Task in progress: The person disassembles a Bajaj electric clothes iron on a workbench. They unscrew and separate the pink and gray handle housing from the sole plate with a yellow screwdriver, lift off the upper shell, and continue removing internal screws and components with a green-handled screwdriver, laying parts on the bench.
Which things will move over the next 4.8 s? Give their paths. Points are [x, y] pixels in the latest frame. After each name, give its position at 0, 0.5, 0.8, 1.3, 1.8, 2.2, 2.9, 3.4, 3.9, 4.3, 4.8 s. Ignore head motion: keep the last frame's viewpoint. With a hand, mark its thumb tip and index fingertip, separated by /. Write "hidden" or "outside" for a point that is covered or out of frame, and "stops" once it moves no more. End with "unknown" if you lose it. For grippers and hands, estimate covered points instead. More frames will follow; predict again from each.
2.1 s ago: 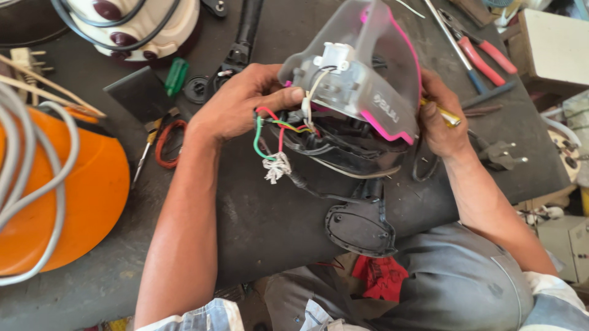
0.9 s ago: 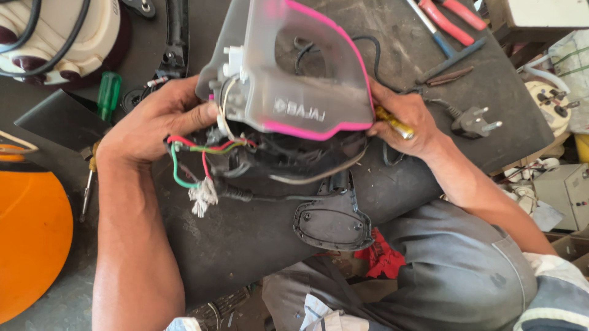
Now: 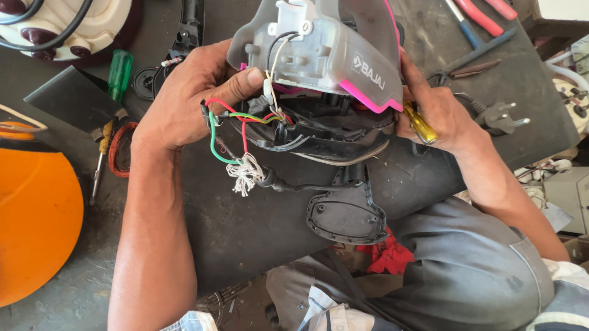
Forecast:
pink and gray iron handle housing: [327, 48] [322, 48] [319, 49] [306, 54] [301, 55] [288, 73] [275, 143] [268, 143] [273, 138] stops
black iron base with sole plate: [318, 133] [316, 133] [314, 133] [299, 139] [296, 139] [290, 156] [305, 171] [301, 173] [307, 172] stops
yellow screwdriver: [419, 122] [415, 127] [414, 128] [404, 135] [407, 133] [414, 135] [410, 149] [442, 128] [453, 91] [431, 48] [422, 67]
left hand: [262, 80]/[269, 67] [263, 82]/[273, 60] [261, 82]/[267, 63] [239, 85]/[252, 68] [226, 90]/[239, 71] [217, 104]/[230, 75] [207, 114]/[220, 70] [209, 115]/[224, 62] [217, 121]/[232, 66] [214, 124]/[237, 65] [215, 122]/[236, 63]
right hand: [398, 114]/[406, 50] [403, 126]/[402, 52] [402, 126]/[400, 54] [391, 133]/[384, 66] [394, 135]/[381, 64] [384, 139]/[385, 70] [380, 157]/[383, 111] [407, 129]/[407, 103] [407, 100]/[416, 71] [399, 85]/outside [379, 102]/[443, 33]

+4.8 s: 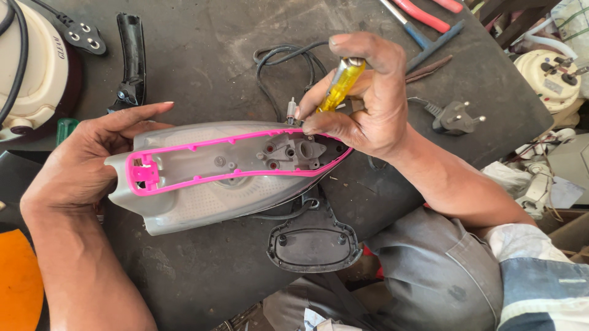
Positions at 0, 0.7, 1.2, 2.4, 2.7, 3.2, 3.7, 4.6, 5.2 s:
pink and gray iron handle housing: [225, 173] [224, 173] [228, 161] stops
yellow screwdriver: [340, 86] [323, 106] [312, 84] [304, 89] [311, 89] [315, 92] [316, 96] [358, 74] [324, 119]
left hand: [153, 172]/[167, 107] [155, 169]/[166, 107] [144, 165]/[171, 107] [137, 167]/[174, 112] [138, 167]/[172, 111] [164, 159]/[173, 109] [165, 158]/[173, 110] [162, 160]/[169, 108] [160, 158]/[171, 107]
right hand: [309, 127]/[348, 49] [301, 136]/[304, 79] [287, 107]/[295, 70] [299, 112]/[292, 67] [295, 115]/[291, 61] [301, 120]/[304, 69] [308, 119]/[305, 73] [333, 102]/[326, 72] [324, 114]/[314, 112]

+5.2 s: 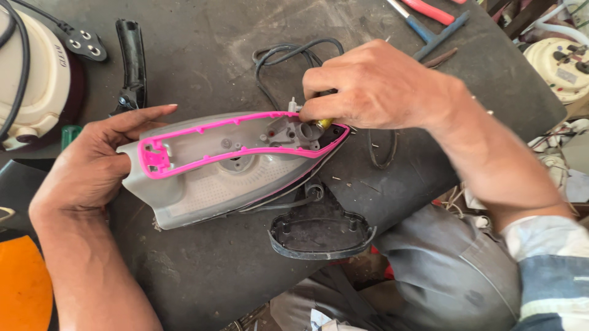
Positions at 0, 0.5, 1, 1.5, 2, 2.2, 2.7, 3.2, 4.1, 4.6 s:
pink and gray iron handle housing: [228, 165] [226, 166] [226, 165] [221, 164] [218, 167] [215, 161] [209, 142] [208, 112] [199, 86] [203, 85]
black iron base with sole plate: [265, 199] [262, 197] [263, 197] [263, 197] [256, 168] stops
yellow screwdriver: [324, 120] [319, 123] [327, 100] [325, 104] [320, 103] [329, 89] [337, 98] [339, 78] [310, 38] [308, 38]
left hand: [161, 163]/[171, 111] [138, 170]/[168, 112] [148, 168]/[169, 111] [154, 157]/[165, 113] [127, 197]/[157, 116] [133, 169]/[137, 137] [152, 143]/[161, 115] [154, 128]/[172, 108] [141, 111]/[153, 97] [140, 108]/[150, 89]
right hand: [324, 114]/[314, 112] [325, 123]/[314, 109] [322, 121]/[311, 114] [318, 123]/[304, 111] [314, 119]/[304, 106] [309, 112]/[298, 93] [327, 144]/[293, 86] [324, 115]/[300, 73] [299, 62]/[275, 45] [290, 82]/[265, 38]

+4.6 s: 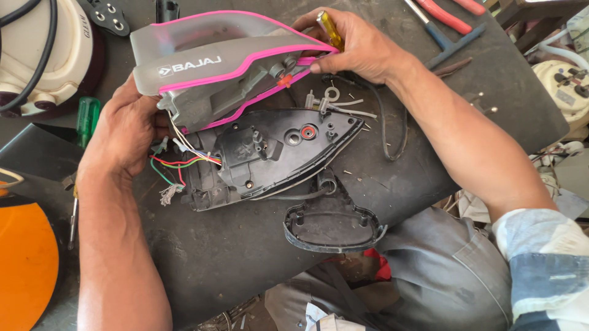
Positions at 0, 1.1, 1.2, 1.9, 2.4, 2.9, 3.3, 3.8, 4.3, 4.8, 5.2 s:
yellow screwdriver: [331, 30] [351, 9] [357, 16] [299, 66] [300, 61] [303, 63] [300, 56] [299, 58] [310, 59] [296, 61] [311, 57]
left hand: [162, 83]/[172, 66] [168, 78]/[176, 67] [167, 80]/[171, 62] [162, 82]/[160, 63] [162, 84]/[161, 65] [162, 84]/[163, 65] [167, 85]/[162, 65] [166, 84]/[165, 64] stops
right hand: [310, 71]/[289, 27] [345, 22]/[334, 10] [336, 30]/[333, 18] [281, 69]/[283, 59] [278, 70]/[283, 60] [280, 70]/[286, 60] [275, 64]/[290, 60] [277, 69]/[290, 59] [286, 70]/[293, 54] [276, 63]/[289, 57] [290, 59]/[298, 55]

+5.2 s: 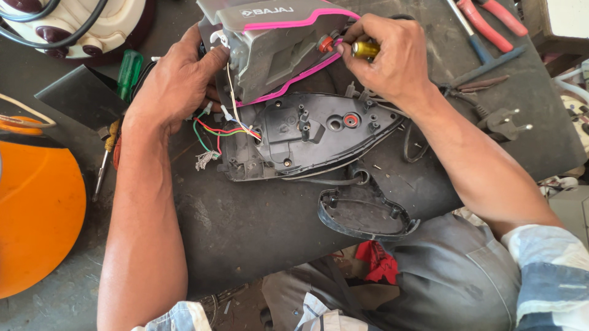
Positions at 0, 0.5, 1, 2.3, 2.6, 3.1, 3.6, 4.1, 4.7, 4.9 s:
pink and gray iron handle housing: [274, 41] [278, 40] [278, 38] [291, 32] [286, 31] [275, 35] [265, 42] [242, 60] [246, 66] [248, 63]
black iron base with sole plate: [307, 134] [307, 134] [307, 134] [312, 115] [313, 114] [310, 122] [286, 148] stops
yellow screwdriver: [364, 50] [353, 50] [381, 63] [415, 76] [418, 73] [421, 65] [392, 62] [400, 93] stops
left hand: [226, 48]/[224, 35] [227, 50]/[219, 33] [228, 46]/[223, 36] [227, 38]/[223, 25] [228, 37]/[222, 24] [225, 44]/[212, 9] [212, 56]/[208, 31] [195, 73]/[195, 38] [209, 68]/[213, 41] [209, 69]/[212, 42]
right hand: [343, 48]/[352, 45] [333, 47]/[341, 42] [350, 67]/[357, 56] [388, 98]/[379, 62] [389, 96]/[381, 60] [390, 75]/[391, 55] [406, 74]/[406, 45] outside outside outside

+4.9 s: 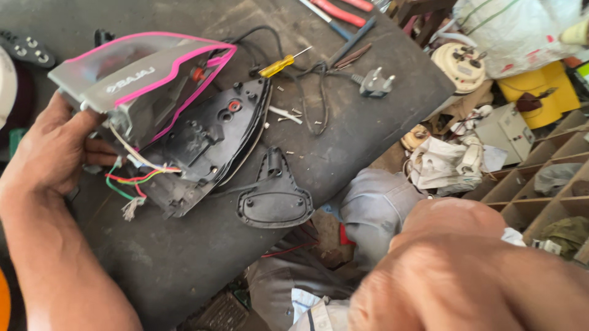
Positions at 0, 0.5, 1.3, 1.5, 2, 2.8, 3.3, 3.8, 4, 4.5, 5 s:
pink and gray iron handle housing: [145, 81] [158, 77] [165, 75] [168, 76] [159, 75] [157, 78] [154, 76] [153, 74] [155, 74] [154, 73] [149, 76]
black iron base with sole plate: [207, 145] [207, 145] [208, 148] [207, 151] [209, 147] [215, 136] [215, 134] [207, 144] stops
left hand: [108, 94]/[106, 73] [118, 120]/[112, 88] [158, 147]/[141, 93] [147, 146]/[143, 103] [140, 148]/[141, 124] [141, 112]/[50, 34] [123, 110]/[65, 47] [120, 107]/[64, 46] [119, 106]/[63, 47] [118, 108]/[69, 50] [119, 106]/[72, 50]
right hand: [399, 304]/[402, 298] [240, 189]/[235, 182] [223, 142]/[195, 117] [218, 136]/[193, 114] [216, 124]/[186, 98] [232, 84]/[214, 65] [252, 90]/[230, 75] [217, 120]/[224, 104] [212, 126]/[219, 112] [214, 127]/[214, 112] [209, 126]/[222, 112]

